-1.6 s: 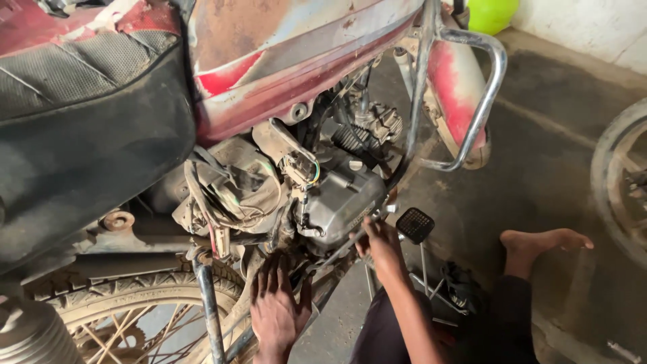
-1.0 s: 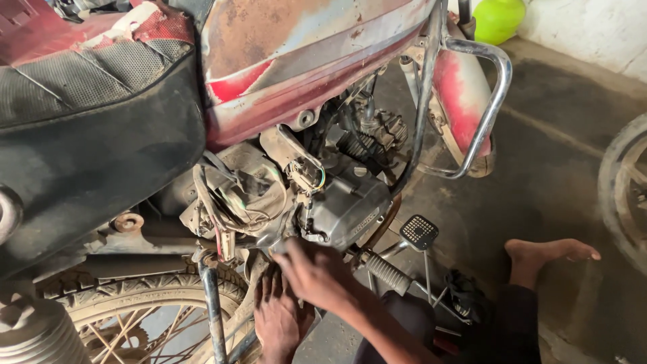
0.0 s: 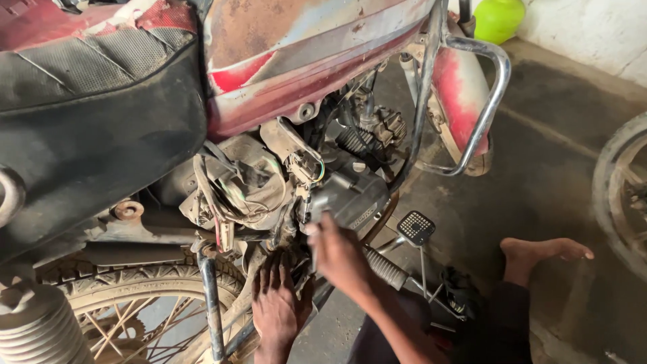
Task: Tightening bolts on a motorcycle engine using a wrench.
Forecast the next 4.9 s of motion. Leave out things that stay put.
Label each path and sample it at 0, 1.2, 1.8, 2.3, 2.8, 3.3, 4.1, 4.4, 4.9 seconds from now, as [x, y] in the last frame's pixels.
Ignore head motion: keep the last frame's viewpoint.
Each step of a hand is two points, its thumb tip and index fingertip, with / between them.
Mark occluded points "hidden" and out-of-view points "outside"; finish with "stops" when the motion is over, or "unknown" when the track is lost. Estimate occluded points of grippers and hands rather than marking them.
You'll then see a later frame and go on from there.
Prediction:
large steel ring wrench: [317, 239] [322, 240] [359, 245] [473, 302] [431, 342] [434, 351] stops
shiny offset ring wrench: [438, 300] [438, 300] [438, 300] [438, 300] [438, 300] [438, 300] [460, 317] [454, 313] [458, 311]
left hand: [310, 289]/[278, 261] [308, 282]/[282, 255] [315, 290]/[280, 267] [305, 270]/[278, 252] [300, 273]/[279, 253] [300, 274]/[278, 253] [310, 267]/[286, 243] stops
right hand: [317, 230]/[317, 214] [330, 227]/[327, 215] [377, 214]/[370, 224] [484, 279]/[477, 283] [413, 322]/[420, 320] [440, 298]/[442, 290] [460, 317]/[460, 318] [468, 327]/[459, 330] [484, 338]/[465, 336]

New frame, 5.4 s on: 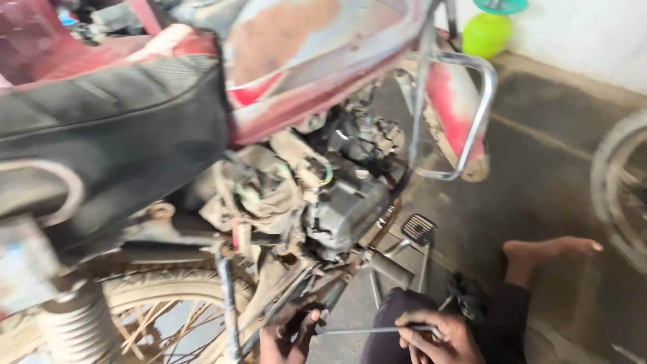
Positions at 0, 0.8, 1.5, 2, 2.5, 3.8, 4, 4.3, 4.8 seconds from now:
shiny offset ring wrench: [374, 330] [209, 231] [188, 227] [280, 256] [244, 233] [261, 226] [275, 236] [276, 270] [240, 221]
left hand: [318, 314]/[316, 302] [241, 276]/[235, 265] [227, 273]/[203, 266] [225, 263]/[221, 261] [216, 266]/[217, 263] [214, 267]/[211, 267] [213, 267]/[209, 265] [218, 272]/[217, 271] [210, 270]/[212, 269]
right hand: [410, 333]/[402, 322] [204, 234]/[191, 216] [183, 226]/[178, 213] [317, 244]/[303, 257] [251, 216]/[246, 213] [266, 213]/[261, 221] [289, 219]/[280, 229] [308, 264]/[293, 270] [236, 209]/[238, 210]

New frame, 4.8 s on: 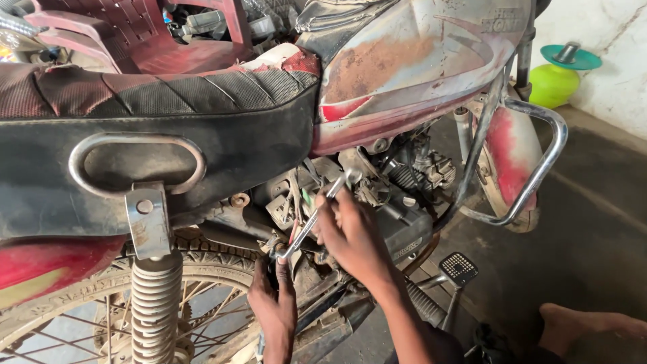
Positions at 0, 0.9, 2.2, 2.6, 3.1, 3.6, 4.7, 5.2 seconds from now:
shiny offset ring wrench: [315, 217] [334, 231] [323, 275] [339, 236] [326, 273] [334, 246] [333, 236] [320, 273]
right hand: [323, 206]/[321, 208] [341, 219]/[338, 218] [345, 276]/[338, 267] [354, 224]/[343, 234] [352, 269]/[337, 275] [354, 234]/[345, 242] [349, 219]/[339, 222] [341, 271]/[337, 272]

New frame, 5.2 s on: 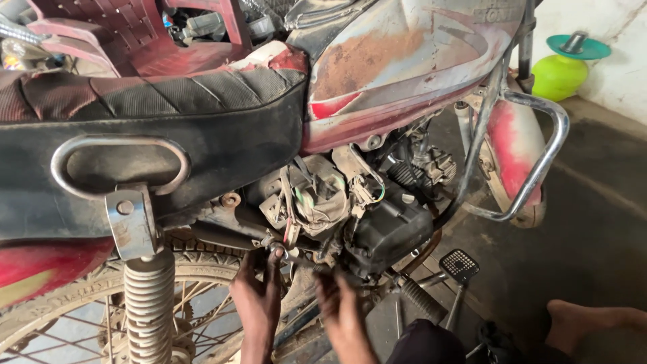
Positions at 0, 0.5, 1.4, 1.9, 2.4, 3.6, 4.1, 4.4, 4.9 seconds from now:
shiny offset ring wrench: [317, 268] [337, 235] [338, 229] [331, 264] [328, 252] [321, 270] [319, 252] [321, 270] [329, 231]
right hand: [339, 266]/[335, 267] [360, 221]/[350, 225] [359, 215]/[349, 223] [367, 262]/[351, 261] [354, 242]/[344, 249] [352, 275]/[340, 274] [349, 249]/[338, 252] [349, 272]/[333, 277] [346, 214]/[333, 222]

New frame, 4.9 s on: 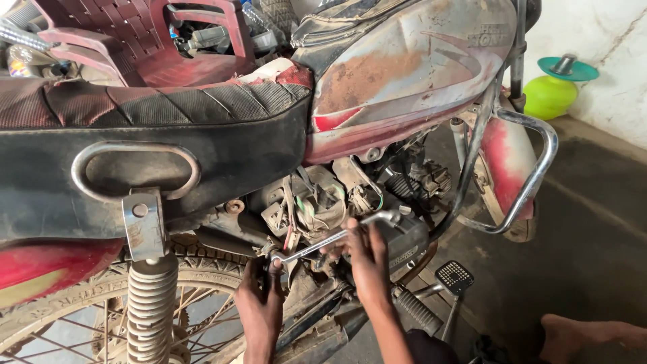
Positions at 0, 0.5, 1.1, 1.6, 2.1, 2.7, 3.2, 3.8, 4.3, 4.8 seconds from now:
shiny offset ring wrench: [334, 239] [325, 272] [331, 252] [332, 253] [312, 277] [333, 235] [337, 268] [317, 278] [334, 238] [334, 260]
right hand: [350, 223]/[337, 230] [352, 268]/[343, 271] [351, 242]/[342, 242] [356, 241]/[342, 245] [339, 284]/[332, 276] [347, 225]/[333, 227] [361, 264]/[349, 264] [339, 283]/[333, 279] [352, 228]/[340, 229] [359, 255]/[350, 254]

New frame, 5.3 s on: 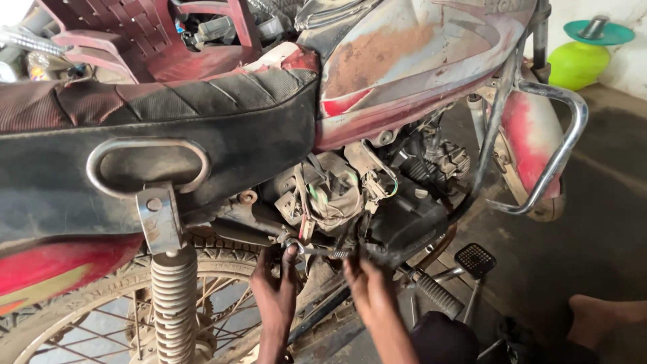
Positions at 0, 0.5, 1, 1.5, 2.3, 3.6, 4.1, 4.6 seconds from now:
shiny offset ring wrench: [336, 254] [340, 219] [349, 219] [349, 242] [344, 249] [350, 229] [346, 222] [343, 217]
right hand: [361, 250]/[356, 248] [353, 210]/[346, 206] [362, 208]/[354, 211] [377, 231]/[367, 233] [370, 249]/[366, 247] [366, 218]/[362, 219] [372, 207]/[379, 204] [383, 204]/[394, 184]

